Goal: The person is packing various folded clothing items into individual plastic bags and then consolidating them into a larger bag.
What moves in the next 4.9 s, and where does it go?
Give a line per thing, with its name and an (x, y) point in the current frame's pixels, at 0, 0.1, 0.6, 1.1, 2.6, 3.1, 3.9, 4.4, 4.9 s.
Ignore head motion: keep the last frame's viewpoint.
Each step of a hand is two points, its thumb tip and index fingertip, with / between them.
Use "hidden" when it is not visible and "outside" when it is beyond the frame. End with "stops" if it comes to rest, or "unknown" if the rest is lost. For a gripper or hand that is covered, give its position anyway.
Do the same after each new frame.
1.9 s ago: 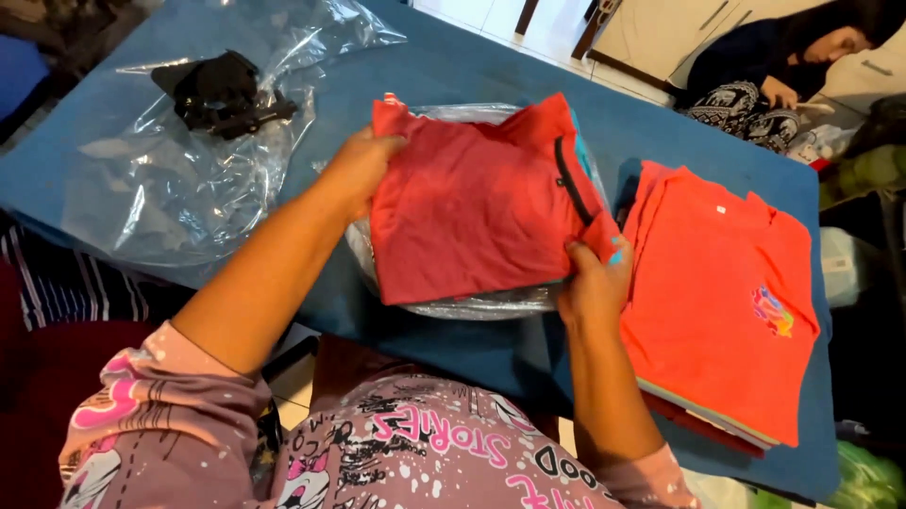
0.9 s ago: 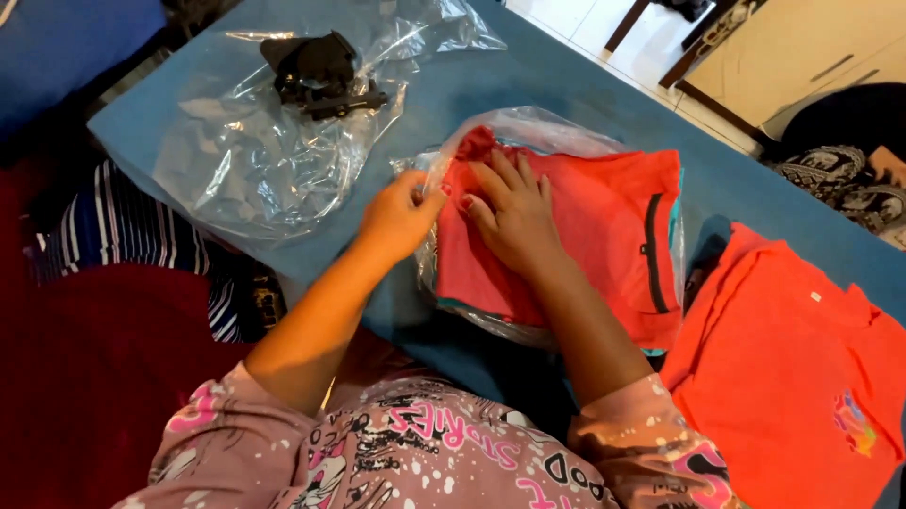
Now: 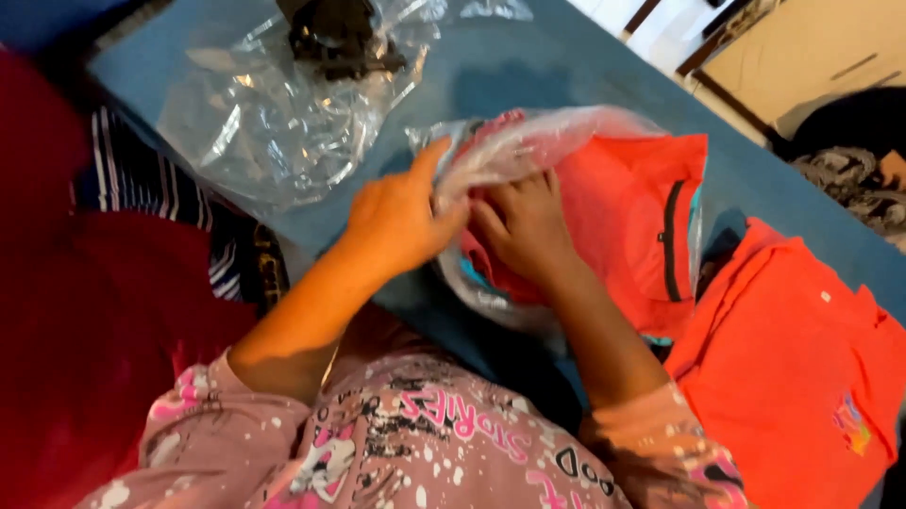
folded coral-red T-shirt with black neck tape (bundle): (580, 226) (584, 225) (593, 222) (582, 208) (605, 217) (578, 209) (598, 208) (584, 216) (593, 209)
clear plastic bag of folded clothes: (555, 219) (555, 218) (584, 224) (540, 211) (608, 221) (612, 207) (638, 210) (596, 219) (613, 220)
left hand: (460, 204)/(448, 147) (459, 219)/(462, 158) (483, 233)/(494, 150) (670, 247)/(686, 207) (647, 296)/(693, 240) (519, 83)/(514, 87) (578, 129)/(583, 29) (509, 301)/(492, 280) (578, 220)/(582, 175)
right hand: (462, 206)/(482, 195) (451, 244)/(467, 188) (471, 237)/(485, 232) (700, 217)/(690, 223) (748, 316)/(820, 296) (555, 197)/(562, 165) (497, 211)/(511, 150) (576, 287)/(610, 212) (632, 274)/(645, 223)

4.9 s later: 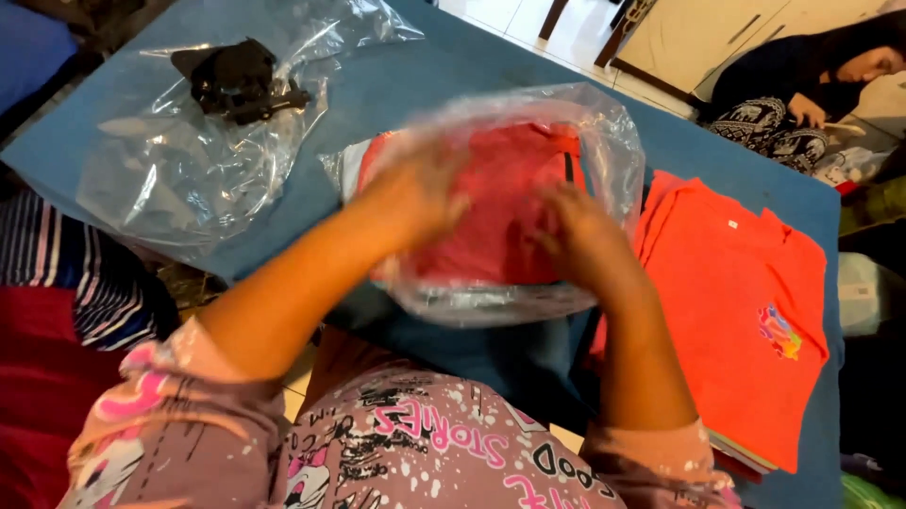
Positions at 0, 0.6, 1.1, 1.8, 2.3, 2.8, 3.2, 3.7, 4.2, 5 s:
folded orange T-shirt with colorful logo (bundle): (726, 314) (726, 314) (726, 314) (757, 289) (730, 333) (651, 340) (647, 348) (650, 342) (679, 362) (488, 178)
left hand: (469, 198)/(465, 157) (508, 253)/(522, 211) (605, 384)/(594, 384) (661, 334)/(664, 354) (578, 339)/(619, 373) (587, 407)/(576, 432) (576, 419)/(577, 419) (575, 425)/(570, 411) (606, 424)/(599, 427) (390, 140)/(402, 110)
right hand: (536, 239)/(534, 190) (538, 201)/(544, 154) (687, 382)/(687, 368) (755, 378)/(754, 340) (664, 420)/(675, 376) (745, 304)/(772, 292) (714, 360)/(745, 325) (741, 317)/(743, 306) (778, 345)/(759, 323) (595, 185)/(598, 164)

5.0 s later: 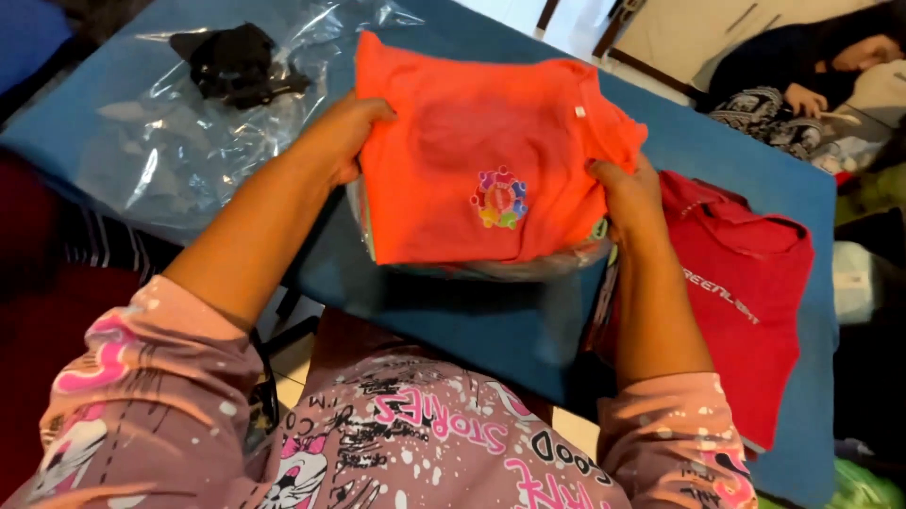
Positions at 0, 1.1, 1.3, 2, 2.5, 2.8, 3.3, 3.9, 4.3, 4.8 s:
clear plastic bag of folded clothes: (481, 262) (481, 262) (354, 181) (433, 149) (437, 152) (446, 168) (451, 168) (454, 179) (464, 176) (456, 176)
left hand: (391, 119)/(402, 90) (383, 93)/(369, 93) (391, 68)/(380, 73) (376, 44)/(384, 64) (365, 181)/(357, 179) (330, 184)/(340, 185) (328, 188)/(341, 183) (583, 241)/(601, 181) (580, 248)/(600, 173) (583, 187)/(565, 164)
right hand: (594, 164)/(597, 144) (402, 157)/(411, 101) (410, 141)/(420, 91) (382, 143)/(377, 101) (399, 240)/(384, 160) (412, 200)/(395, 144) (388, 244)/(400, 202) (618, 232)/(619, 224) (604, 223)/(616, 210) (607, 219)/(614, 215)

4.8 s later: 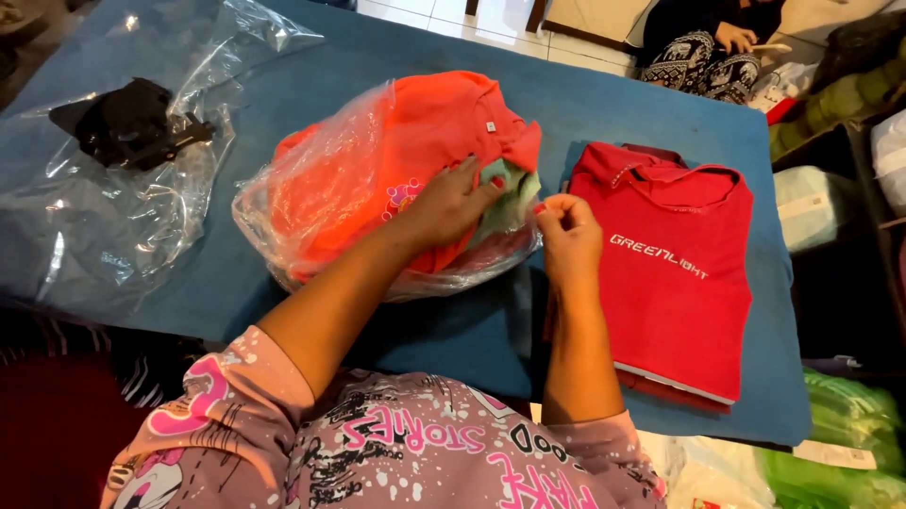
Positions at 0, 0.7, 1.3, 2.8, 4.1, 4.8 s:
clear plastic bag of folded clothes: (382, 195) (409, 198) (402, 204) (398, 209) (417, 186) (426, 192)
folded orange T-shirt with colorful logo (bundle): (403, 177) (421, 174) (419, 182) (407, 197) (424, 186) (405, 181)
left hand: (498, 187)/(483, 164) (509, 170)/(506, 142) (495, 213)/(494, 160) (464, 176)/(456, 175) (506, 151)/(500, 110) (511, 251)/(528, 220)
right hand: (540, 208)/(547, 202) (586, 163)/(595, 152) (512, 134)/(504, 111) (501, 148)/(504, 132) (526, 114)/(557, 94) (599, 210)/(611, 171)

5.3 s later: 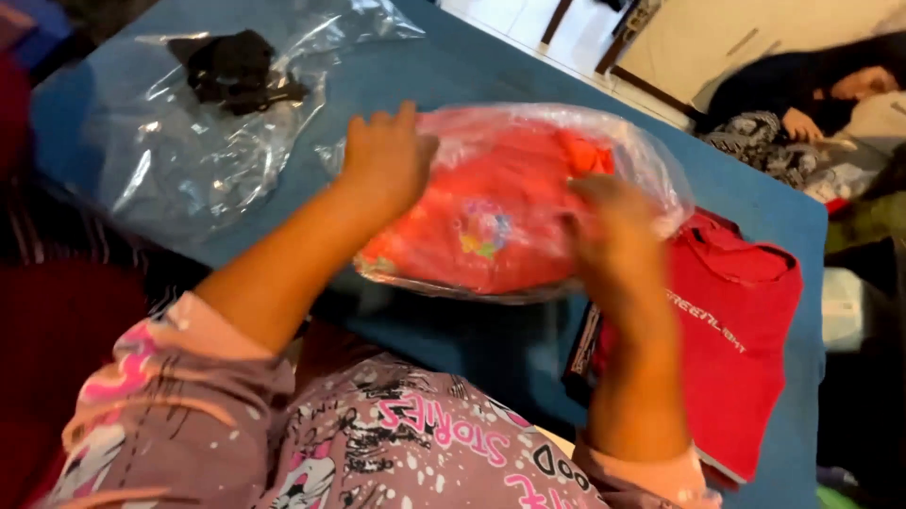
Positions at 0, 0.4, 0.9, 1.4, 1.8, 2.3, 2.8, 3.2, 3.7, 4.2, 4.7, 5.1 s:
clear plastic bag of folded clothes: (510, 201) (493, 169) (469, 199) (462, 204) (472, 214) (479, 183) (487, 172) (480, 206) (478, 214) (486, 213) (487, 205) (497, 198)
folded orange T-shirt with colorful logo (bundle): (495, 209) (482, 197) (477, 192) (475, 195) (490, 205) stops
left hand: (416, 159)/(422, 158) (390, 62)/(432, 26) (397, 233)/(344, 165) (326, 243)/(321, 182) (341, 254)/(344, 198) (332, 123)/(367, 146) (377, 115)/(381, 123) (323, 142)/(337, 169) (263, 162)/(313, 163) (340, 248)/(359, 241) (360, 173)/(351, 120) (423, 79)/(437, 63)
right hand: (568, 220)/(570, 182) (456, 169)/(447, 149) (428, 292)/(406, 275) (382, 253)/(368, 221) (404, 283)/(393, 272) (452, 131)/(456, 78) (461, 143)/(474, 154) (550, 320)/(557, 313) (601, 323)/(596, 328) (614, 293)/(624, 299) (639, 216)/(673, 183) (615, 107)/(604, 115)

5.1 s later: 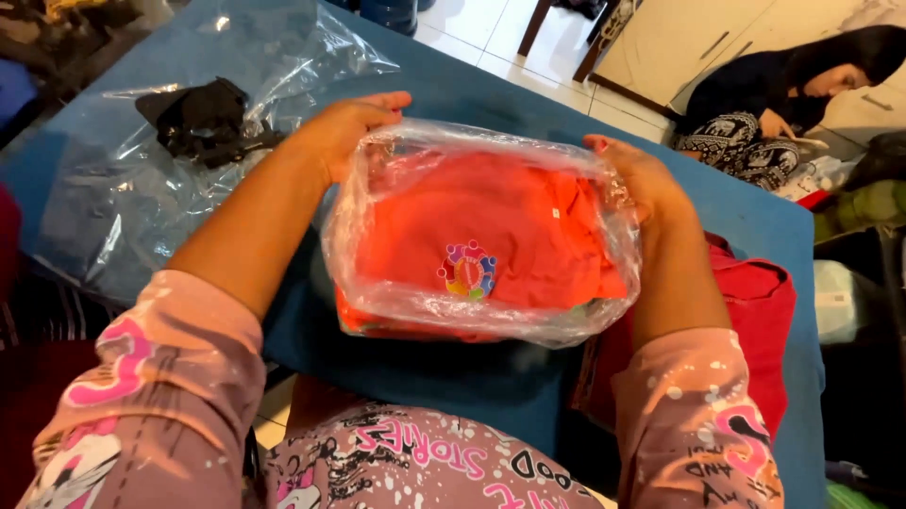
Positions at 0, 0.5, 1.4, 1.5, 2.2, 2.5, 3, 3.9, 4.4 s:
folded red GREENLIGHT T-shirt (bundle): (729, 339) (729, 339) (729, 339) (729, 339) (703, 345) (699, 343) (699, 343) (719, 324) (668, 385)
left hand: (396, 121)/(411, 101) (365, 135)/(393, 97) (449, 287)/(453, 240) (480, 332)/(492, 276) (609, 409)/(591, 411) (599, 407)/(592, 410) (594, 395)/(585, 402) (623, 391)/(619, 404) (558, 357)/(603, 398)
right hand: (592, 136)/(583, 141) (604, 129)/(590, 121) (515, 288)/(503, 225) (550, 316)/(547, 261) (664, 417)/(661, 405) (662, 427)/(661, 409) (685, 253)/(688, 219) (789, 378)/(777, 365) (624, 423)/(620, 397)

